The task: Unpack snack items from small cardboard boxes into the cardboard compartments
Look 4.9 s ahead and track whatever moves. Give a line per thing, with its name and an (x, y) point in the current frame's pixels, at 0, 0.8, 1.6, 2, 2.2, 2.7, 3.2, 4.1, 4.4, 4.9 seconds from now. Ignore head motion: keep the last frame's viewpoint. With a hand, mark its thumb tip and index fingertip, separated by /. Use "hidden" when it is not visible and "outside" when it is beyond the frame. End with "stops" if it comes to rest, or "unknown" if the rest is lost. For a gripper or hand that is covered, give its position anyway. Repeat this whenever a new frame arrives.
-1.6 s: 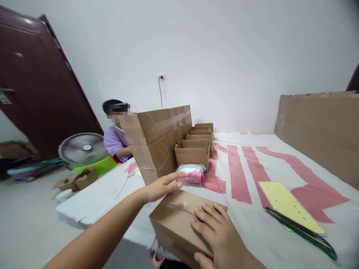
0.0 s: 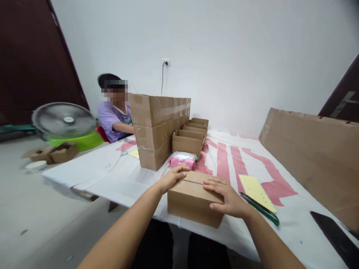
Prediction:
green utility knife: (261, 208) (247, 200) (208, 169) (180, 173) (182, 174) (215, 178) (251, 206) hidden hidden (204, 209)
left hand: (188, 174)/(190, 170) (183, 173)/(186, 171) (178, 170)/(184, 168) stops
right hand: (210, 209)/(203, 187) (247, 204)/(244, 195) (217, 173)/(208, 163) (192, 174)/(183, 171) (194, 176)/(185, 173) (230, 179)/(218, 178) (260, 214)/(249, 200) (182, 180)/(175, 182) (183, 181)/(179, 184) (189, 175)/(189, 172)

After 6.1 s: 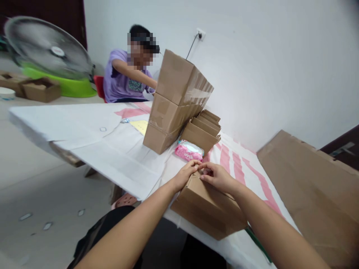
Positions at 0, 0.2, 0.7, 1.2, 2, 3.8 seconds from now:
right hand: (201, 177)/(198, 171) (201, 177)/(199, 174) (203, 171)/(199, 169) (200, 168)/(199, 171) (206, 170)/(203, 171) (274, 268)/(268, 256)

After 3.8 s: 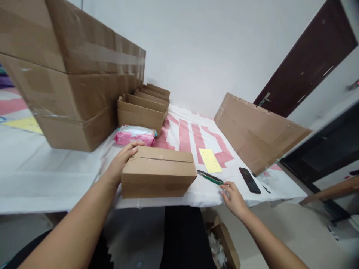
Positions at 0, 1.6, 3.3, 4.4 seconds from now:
right hand: (223, 192)/(220, 187) (261, 194)/(257, 184) (261, 191)/(258, 181) (210, 169)/(207, 166)

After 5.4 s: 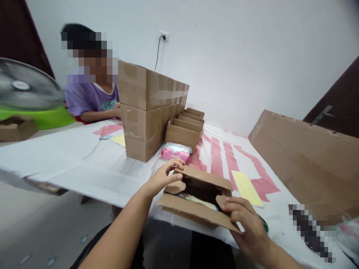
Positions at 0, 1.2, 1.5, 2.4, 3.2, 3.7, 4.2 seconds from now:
small cardboard box: (197, 199) (198, 213) (199, 211) (199, 204) (199, 196) (199, 195) (209, 204)
white and yellow snack pouch: (197, 201) (197, 201) (197, 201) (197, 201) (196, 187) (196, 181) (211, 147)
left hand: (182, 175)/(181, 170) (184, 171)/(184, 170) (182, 169)/(183, 168) (187, 187)/(187, 184) (172, 173)/(180, 163) (169, 167)/(173, 161) (185, 145)/(181, 130)
right hand: (232, 224)/(232, 226) outside/(240, 241) (248, 228)/(242, 219) (233, 221)/(225, 193) (222, 207)/(209, 199) (213, 190)/(215, 191) (227, 144)/(231, 145)

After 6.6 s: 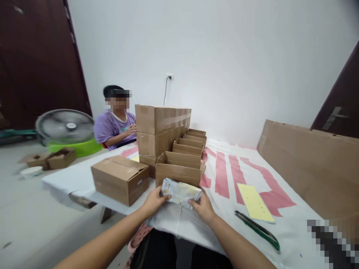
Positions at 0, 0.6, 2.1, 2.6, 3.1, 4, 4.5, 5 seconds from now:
small cardboard box: (179, 170) (183, 154) stops
small cardboard box: (120, 179) (120, 179) (120, 179) (120, 179) (120, 179) (124, 182) (141, 188) (188, 204)
white and yellow snack pouch: (181, 193) (177, 187) (181, 172) (181, 169) (181, 167) stops
left hand: (170, 195)/(168, 190) (169, 198)/(176, 183) (174, 182)/(180, 168) (177, 178)/(181, 165) (176, 174)/(181, 164) (123, 159)/(118, 156) (143, 166)/(135, 162) (186, 179)/(176, 177)
right hand: (188, 201)/(192, 188) (193, 202)/(194, 194) (192, 204)/(191, 198) (192, 205)/(191, 199) (192, 204)/(191, 200) (192, 205)/(190, 203) (189, 202)/(190, 199) (206, 189)/(206, 179)

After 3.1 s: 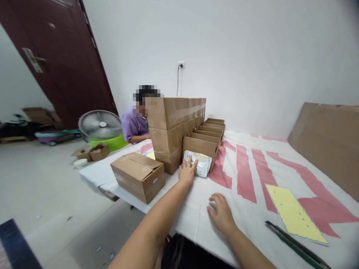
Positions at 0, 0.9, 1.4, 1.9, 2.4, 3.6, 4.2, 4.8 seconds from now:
small cardboard box: (138, 176) (141, 179) (157, 186) (207, 210) (215, 212) (217, 214) (217, 216) (217, 213)
green utility knife: (297, 247) (297, 247) (297, 247) (297, 247) (297, 247) (225, 180) (212, 178) (225, 180)
left hand: (192, 171)/(197, 160) (138, 156)/(134, 152) (157, 163)/(150, 159) (203, 182)/(192, 177) (196, 189)/(203, 178) (191, 190)/(197, 180) stops
right hand: (211, 207)/(209, 202) (211, 208)/(209, 205) (208, 206)/(209, 201) (229, 198)/(229, 184) (229, 226)/(220, 202) (233, 185)/(220, 177) (211, 183)/(202, 179) (219, 187)/(216, 186)

